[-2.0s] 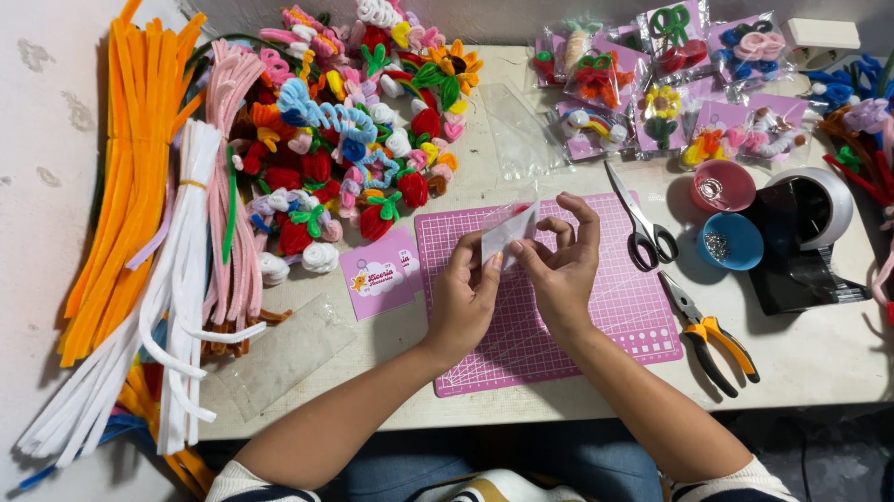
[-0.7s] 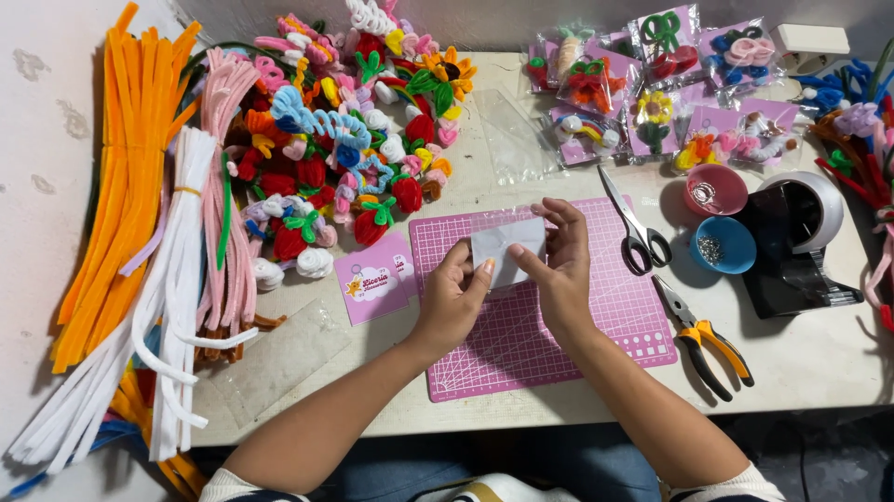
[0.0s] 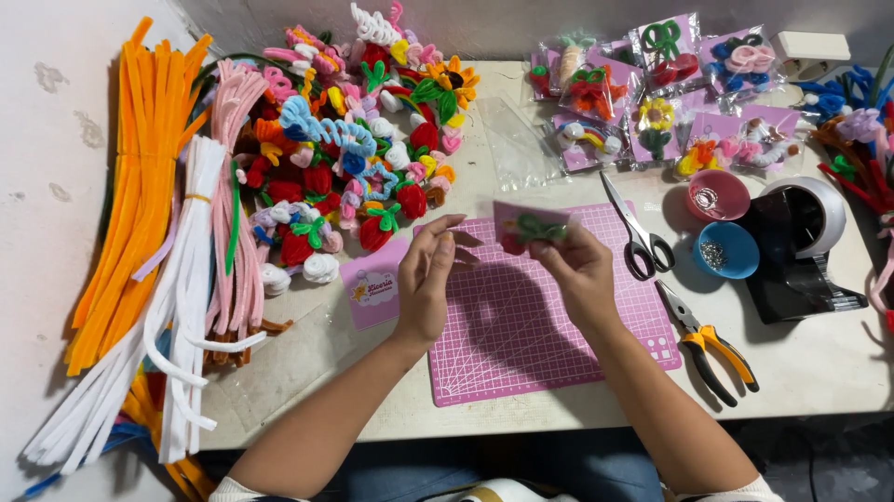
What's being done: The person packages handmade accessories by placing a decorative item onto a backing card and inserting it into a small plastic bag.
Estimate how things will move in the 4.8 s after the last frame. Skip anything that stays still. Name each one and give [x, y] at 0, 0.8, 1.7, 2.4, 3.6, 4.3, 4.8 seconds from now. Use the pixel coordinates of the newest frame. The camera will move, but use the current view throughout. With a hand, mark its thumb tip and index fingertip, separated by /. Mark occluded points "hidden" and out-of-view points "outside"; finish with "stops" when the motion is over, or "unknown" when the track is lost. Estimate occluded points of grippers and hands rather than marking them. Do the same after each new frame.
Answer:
bagged cherry charm on pink card: [532, 229] [498, 256] [501, 214] [503, 216] [494, 234] [498, 243] [787, 136]
left hand: [448, 236]/[465, 214] [457, 222]/[475, 210] [469, 233]/[471, 215] [470, 236]/[473, 219] [474, 243]/[494, 249] [472, 241]/[481, 277] [528, 314]/[527, 267]
right hand: [530, 246]/[536, 231] [529, 240]/[516, 239] [517, 260]/[530, 200] [525, 248]/[532, 210] [513, 257]/[511, 233] [518, 256]/[506, 233] [778, 154]/[807, 142]

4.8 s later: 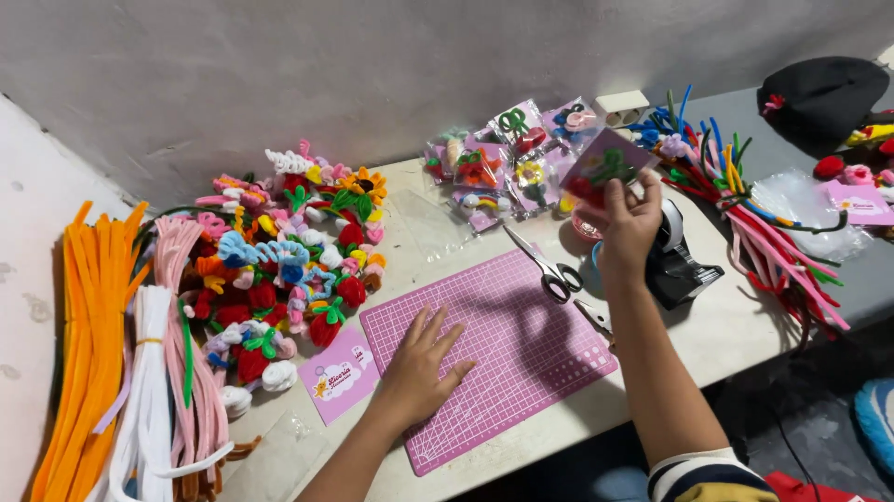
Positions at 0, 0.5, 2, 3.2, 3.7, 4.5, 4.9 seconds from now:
bagged cherry charm on pink card: [606, 173] [510, 121] [478, 139] stops
small clear plastic bag: [436, 227] [436, 227] [428, 305] [449, 342] [468, 334] [462, 340] [452, 339]
pink backing card with logo: [337, 379] [337, 379] [337, 379] [337, 379] [337, 379] [343, 374] [297, 348]
left hand: [474, 361]/[464, 321] [475, 370]/[466, 325] [426, 320]/[399, 287] [436, 330]/[435, 320] [414, 333]/[406, 315] [336, 392]/[312, 356] [284, 352]/[279, 331]
right hand: [610, 185]/[627, 172] [523, 130]/[548, 96] [464, 287]/[454, 261] [455, 317]/[449, 312] [479, 302]/[480, 309] [473, 306]/[474, 311] [462, 315]/[463, 318]

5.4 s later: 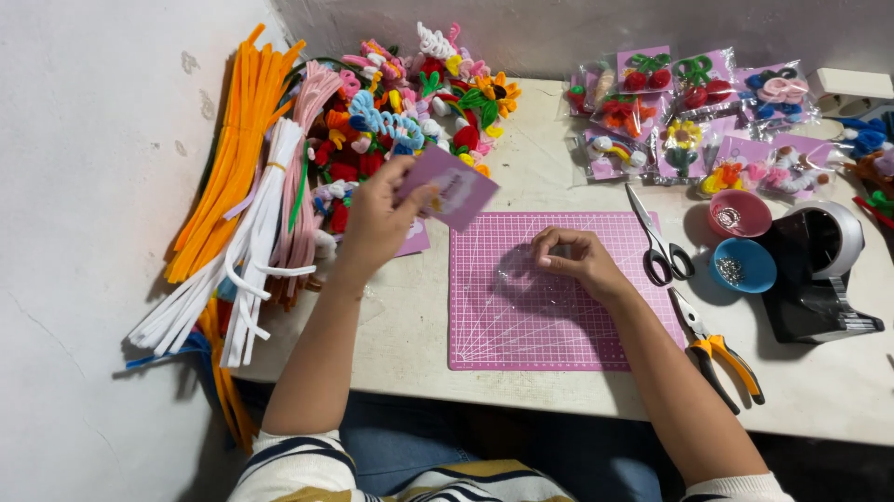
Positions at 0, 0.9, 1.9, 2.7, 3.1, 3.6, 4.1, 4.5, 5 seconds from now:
pink backing card with logo: [448, 188] [507, 248] [509, 257] [525, 262] stops
pink backing card with logo: [411, 238] [411, 238] [411, 238] [403, 228] [412, 253] [420, 282] stops
light blue spiral pipe-cleaner craft: [386, 123] [386, 123] [386, 123] [386, 123] [386, 123] [386, 123] [441, 151] [435, 171] [494, 193]
left hand: [434, 190]/[426, 170] [497, 241]/[505, 223] [512, 246]/[507, 210] [417, 260]/[416, 201] [418, 276]/[431, 246] [420, 170]/[425, 154] [412, 148]/[404, 138] [382, 145]/[379, 136] [378, 164]/[372, 150]
right hand: [533, 263]/[535, 263] [532, 256]/[536, 230] [530, 252]/[536, 224] [542, 232]/[545, 226] [548, 226]/[550, 223] stops

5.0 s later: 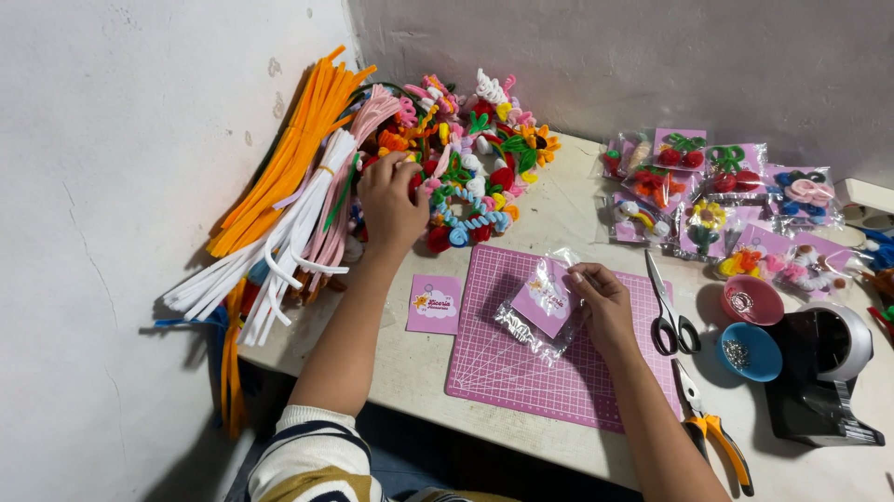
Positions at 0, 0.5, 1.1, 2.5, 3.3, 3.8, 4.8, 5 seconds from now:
red pipe-cleaner flower keychain: hidden hidden hidden [462, 172] [443, 188] [419, 177] [434, 180] [468, 199]
red pipe-cleaner strawberry: [440, 238] [448, 243] [457, 247] stops
left hand: [420, 185]/[418, 172] [467, 190]/[473, 175] [456, 193]/[450, 168] [434, 178]/[438, 164] [420, 177]/[429, 165] [385, 166]/[385, 157] [406, 164]/[401, 155] [451, 179]/[447, 174]

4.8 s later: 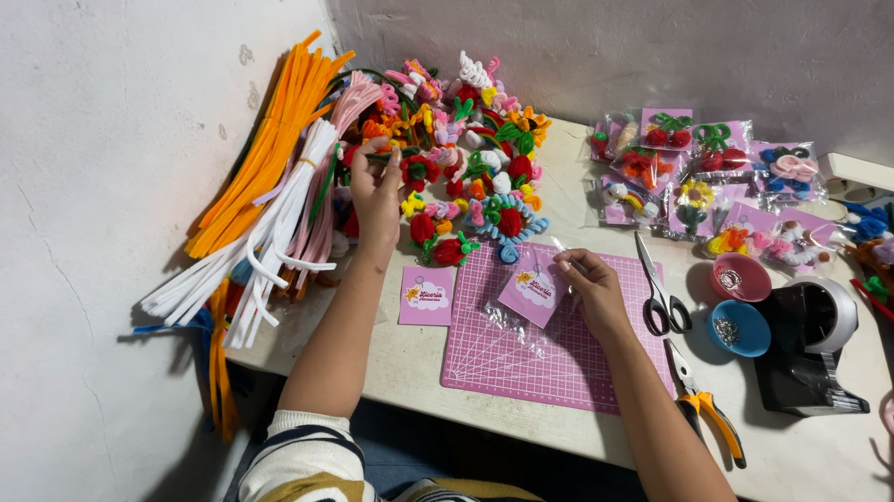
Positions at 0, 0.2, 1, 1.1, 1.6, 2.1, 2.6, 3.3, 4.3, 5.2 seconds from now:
small clear plastic bag: [528, 298] [536, 303] [592, 294] [589, 293] [585, 289] [599, 293] [545, 305] [526, 322] [528, 319] [541, 322]
pink backing card with logo: [534, 289] [540, 296] [594, 287] [592, 286] [590, 287] [601, 284] [548, 297] [528, 316] [528, 312] [542, 317]
red pipe-cleaner flower keychain: [418, 172] [454, 190] [556, 298] [556, 298] [556, 298] [555, 300] [503, 243] [523, 251] [560, 273] [625, 255]
light blue spiral pipe-cleaner craft: [510, 222] [510, 222] [496, 201] [462, 181] [435, 177] stops
red pipe-cleaner strawberry: [450, 251] [450, 251] [420, 240] [419, 236] [416, 217] stops
left hand: [389, 156]/[383, 146] [435, 170]/[431, 165] [505, 235]/[496, 204] [482, 219]/[474, 196] [491, 239]/[493, 221] [562, 322]/[556, 292] [519, 239]/[504, 231] [535, 238]/[526, 231] [536, 270]/[547, 251] [541, 273]/[538, 278]
right hand: [559, 263]/[557, 257] [563, 265]/[561, 262] [607, 260]/[601, 257] [608, 261]/[602, 256] [616, 257]/[606, 253] [626, 259]/[620, 253] [567, 270]/[564, 263] [540, 279]/[534, 264] [557, 272]/[549, 279] [628, 256]/[623, 253]

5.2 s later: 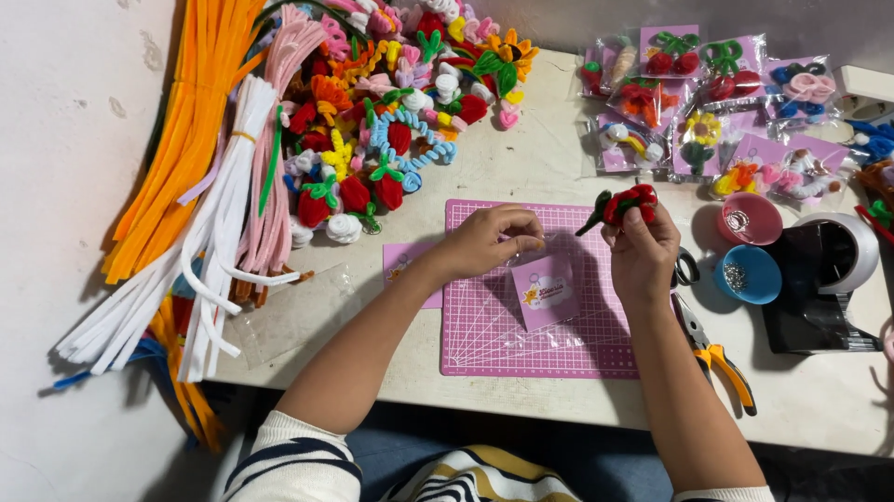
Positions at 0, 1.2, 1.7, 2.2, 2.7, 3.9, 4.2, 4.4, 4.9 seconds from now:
small clear plastic bag: [545, 296] [551, 302] [527, 304] [522, 296] [544, 239] [543, 225] stops
pink backing card with logo: [545, 290] [551, 301] [527, 303] [522, 295] [544, 238] [538, 225] stops
red pipe-cleaner flower keychain: [629, 206] [576, 231] [565, 237] [563, 242] [596, 214] [564, 218] [556, 221] stops
left hand: [541, 241]/[537, 246] [553, 257]/[554, 253] [548, 255]/[559, 249] [549, 241]/[556, 224] [524, 241]/[529, 189] [514, 199]/[528, 187] [499, 195]/[516, 188] [497, 196]/[516, 191] [519, 207]/[527, 186]
right hand: [634, 208]/[627, 205] [574, 231]/[578, 199] [559, 235]/[561, 216] [546, 254]/[556, 225] [598, 211]/[605, 194] [578, 225]/[587, 214] [569, 228]/[575, 218] [577, 225]/[577, 218] [569, 231]/[571, 217]

